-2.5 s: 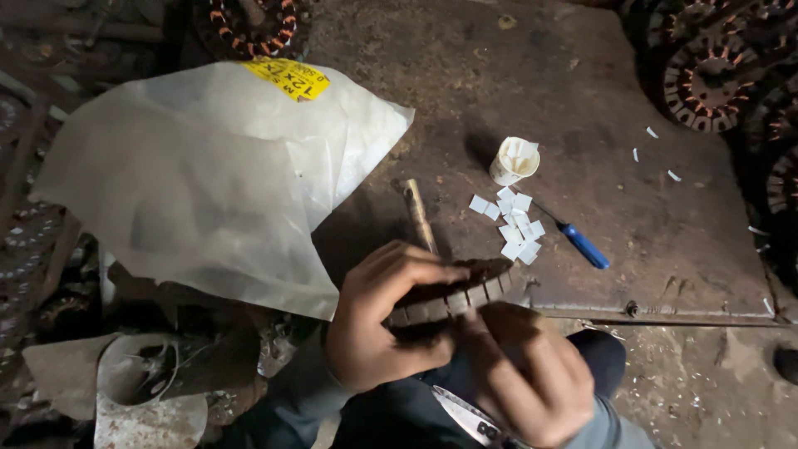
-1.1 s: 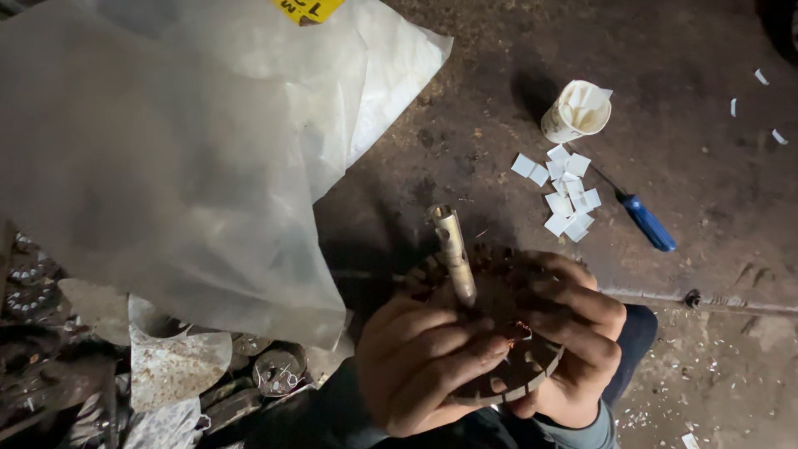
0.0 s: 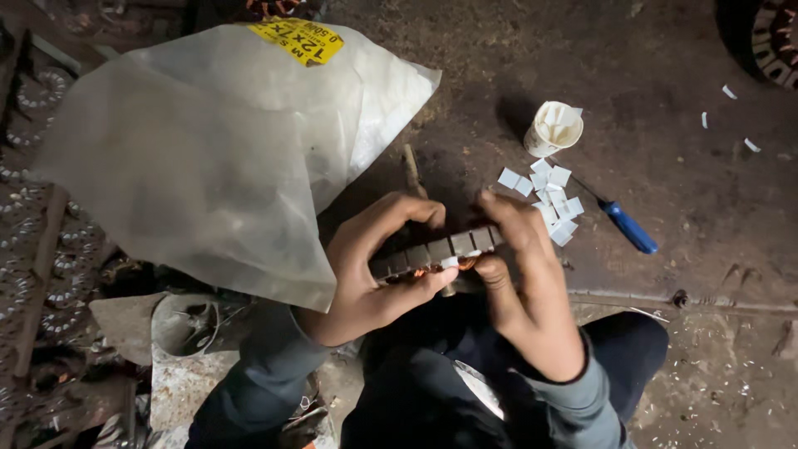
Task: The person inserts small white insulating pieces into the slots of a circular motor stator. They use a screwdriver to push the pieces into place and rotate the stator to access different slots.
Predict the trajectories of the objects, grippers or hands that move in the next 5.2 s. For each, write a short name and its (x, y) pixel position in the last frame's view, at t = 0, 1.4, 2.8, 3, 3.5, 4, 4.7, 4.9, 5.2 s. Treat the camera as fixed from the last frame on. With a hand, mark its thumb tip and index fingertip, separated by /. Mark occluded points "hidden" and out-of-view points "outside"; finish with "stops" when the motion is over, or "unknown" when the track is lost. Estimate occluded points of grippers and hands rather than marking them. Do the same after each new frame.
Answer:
circular motor stator with shaft: (436, 253) (442, 204) (422, 190) (420, 185) (408, 176) (418, 183) (431, 191) (438, 190) (438, 194)
blue-handled screwdriver: (617, 216) (617, 216) (617, 216) (617, 216) (617, 216) (617, 216) (617, 216) (617, 216) (588, 234)
small white insulating piece: (449, 262) (454, 204) hidden hidden hidden hidden hidden hidden hidden
left hand: (450, 274)/(437, 217) (442, 224)/(426, 187) (415, 175)/(412, 166) (411, 166)/(413, 151) (413, 143)/(408, 130) (421, 172)/(412, 141) (425, 172)/(423, 153) stops
right hand: (475, 262)/(489, 201) (471, 230)/(489, 223) (438, 178)/(452, 163) (436, 176)/(447, 156) (427, 166)/(440, 145) (431, 167)/(446, 152) (463, 188)/(483, 164) (584, 195)/(626, 166) (611, 190)/(634, 192)

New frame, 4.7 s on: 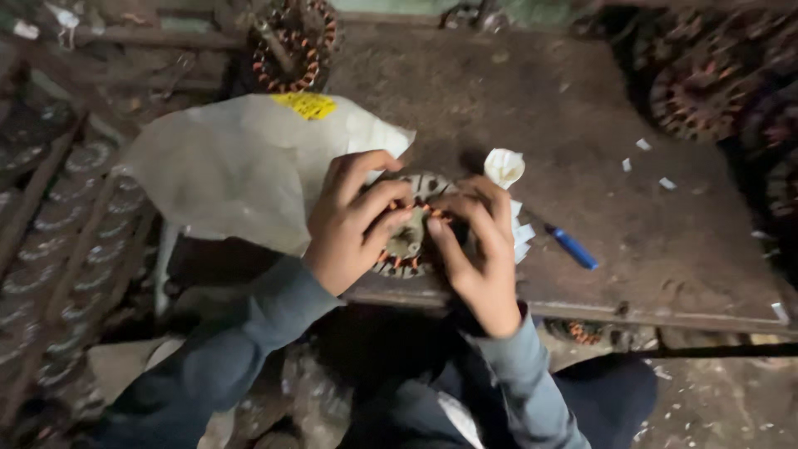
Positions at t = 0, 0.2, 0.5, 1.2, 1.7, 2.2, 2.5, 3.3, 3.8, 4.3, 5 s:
circular motor stator with shaft: (411, 227) (417, 226) (417, 230) (421, 238) (419, 239) (419, 241) (418, 242) (417, 241) (420, 241) (420, 241) (429, 258)
blue-handled screwdriver: (564, 239) (564, 239) (539, 254) (478, 289) (445, 284) (427, 273) (422, 273) (470, 274) (439, 247) (516, 265) (592, 227)
left hand: (405, 211)/(403, 195) (407, 213)/(403, 193) (409, 215)/(405, 196) (421, 228)/(412, 206) (416, 232)/(406, 209) (410, 236)/(400, 214) (408, 237)/(398, 213) (409, 234)/(395, 216) (412, 237)/(397, 217) (415, 241)/(401, 225) (434, 269)/(416, 221)
right hand: (439, 226)/(454, 204) (549, 234)/(580, 208) (578, 234)/(598, 235) (479, 306)/(477, 267) (448, 300)/(454, 262) (428, 287)/(434, 261) (424, 293)/(431, 266) (452, 265)/(466, 249) (428, 239)/(431, 224) (504, 248)/(508, 242) (455, 260)/(469, 254)

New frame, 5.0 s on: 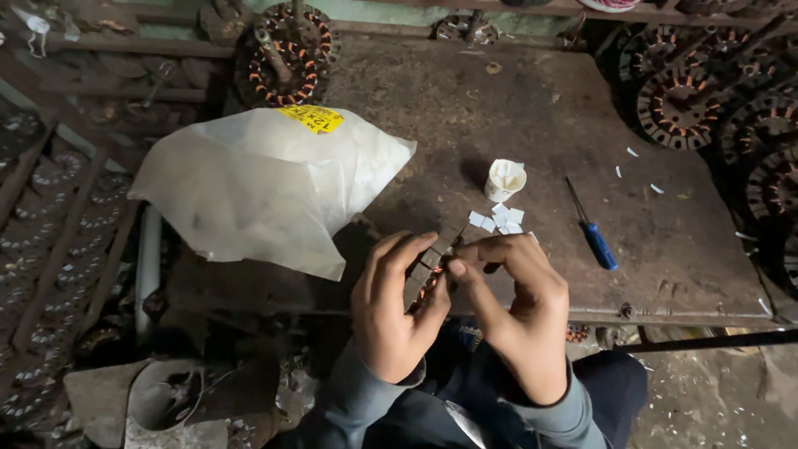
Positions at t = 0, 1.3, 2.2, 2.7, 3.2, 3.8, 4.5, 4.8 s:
circular motor stator with shaft: (434, 268) (432, 277) (460, 256) (464, 263) (468, 274) (476, 282) (474, 279) (472, 277)
small white insulating piece: hidden (540, 278) hidden hidden hidden hidden (504, 303) (501, 302)
left hand: (438, 278)/(421, 232) (467, 278)/(451, 219) (470, 272)/(448, 237) (459, 279)/(460, 266) (460, 296)/(468, 277) (478, 297)/(487, 286) (478, 307)/(490, 285) (478, 300)/(475, 266)
right hand: (459, 269)/(473, 262) (553, 266)/(558, 264) (498, 302)/(508, 268) (494, 300)/(502, 275) (493, 315)/(495, 292) (510, 314)/(514, 293) (524, 324)/(536, 308) (520, 322)/(529, 306)

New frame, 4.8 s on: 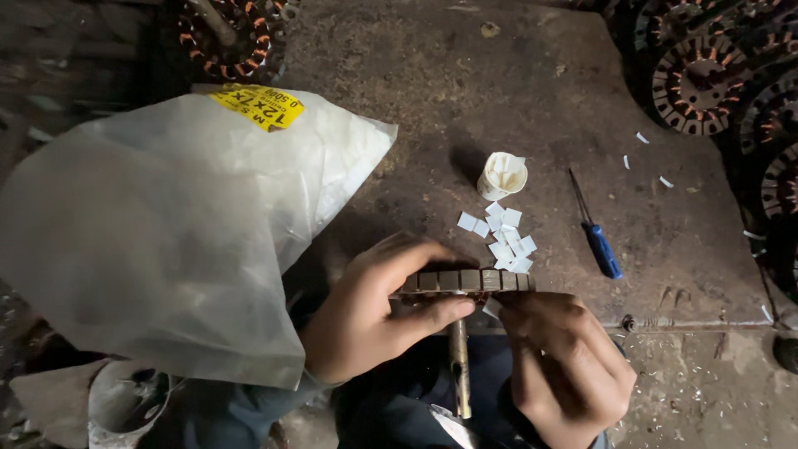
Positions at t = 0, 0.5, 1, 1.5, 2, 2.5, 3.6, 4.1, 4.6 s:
circular motor stator with shaft: (461, 283) (466, 288) (478, 289) (479, 300) (478, 296) (456, 327) (432, 323) (452, 339) (421, 289)
small white insulating piece: (491, 308) (496, 302) (508, 298) hidden hidden hidden hidden hidden hidden
left hand: (468, 310)/(465, 270) (467, 313)/(461, 279) (489, 307)/(476, 271) (483, 334)/(481, 280) (485, 320)/(493, 270) (471, 356)/(463, 306) (438, 355)/(419, 297) (445, 367)/(445, 321) (429, 314)/(408, 262)
right hand: (512, 329)/(523, 315) (497, 350)/(505, 310) (510, 308)/(515, 308) (514, 350)/(523, 311) (527, 338)/(520, 303) (494, 344)/(543, 297) (446, 353)/(492, 284) (456, 355)/(507, 297) (576, 259)/(621, 242)

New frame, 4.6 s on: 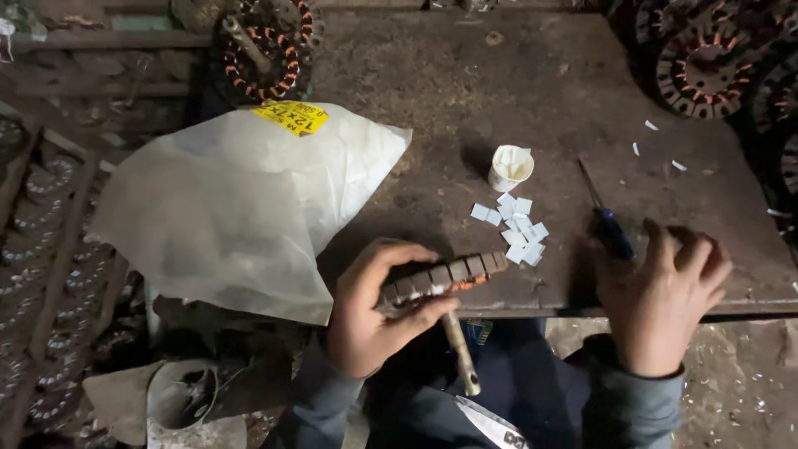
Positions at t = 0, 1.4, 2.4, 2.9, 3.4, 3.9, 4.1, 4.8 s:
circular motor stator with shaft: (441, 279) (463, 308) (450, 306) (448, 276) (437, 246) (436, 251) stops
blue-handled screwdriver: (607, 223) (598, 334) (616, 311) (632, 322) (605, 226) (583, 207) stops
left hand: (450, 303)/(428, 254) (484, 330)/(476, 280) (465, 325)/(454, 280) (461, 295)/(457, 250) (443, 269)/(446, 230) (442, 275)/(443, 233) (440, 279)/(442, 235) (437, 287)/(442, 239)
right hand: (600, 253)/(646, 233) (637, 338)/(683, 317) (659, 311)/(698, 290) (598, 321)/(635, 311) (595, 261)/(600, 226) (533, 256)/(531, 227) (536, 255)/(535, 232) (547, 258)/(545, 231)

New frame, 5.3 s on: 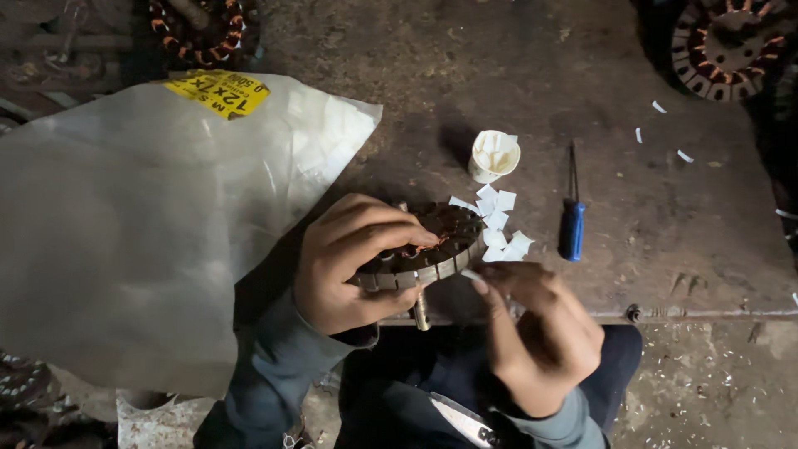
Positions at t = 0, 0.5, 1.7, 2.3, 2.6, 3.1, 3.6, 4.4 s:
circular motor stator with shaft: (414, 247) (421, 252) (430, 247) (441, 244) (448, 239) stops
small white insulating piece: (473, 276) (458, 290) hidden hidden hidden hidden hidden hidden
left hand: (421, 286)/(426, 235) (432, 298)/(431, 241) (436, 287)/(444, 232) (441, 274)/(459, 229) (448, 274)/(467, 225) (455, 273)/(465, 225) (450, 276)/(462, 228) (442, 262)/(466, 220)
right hand: (492, 289)/(504, 283) (478, 304)/(489, 295) (474, 326)/(467, 285) (491, 301)/(482, 273) (497, 298)/(490, 272) (504, 266)/(514, 271) (500, 284)/(502, 273) (485, 308)/(484, 263)

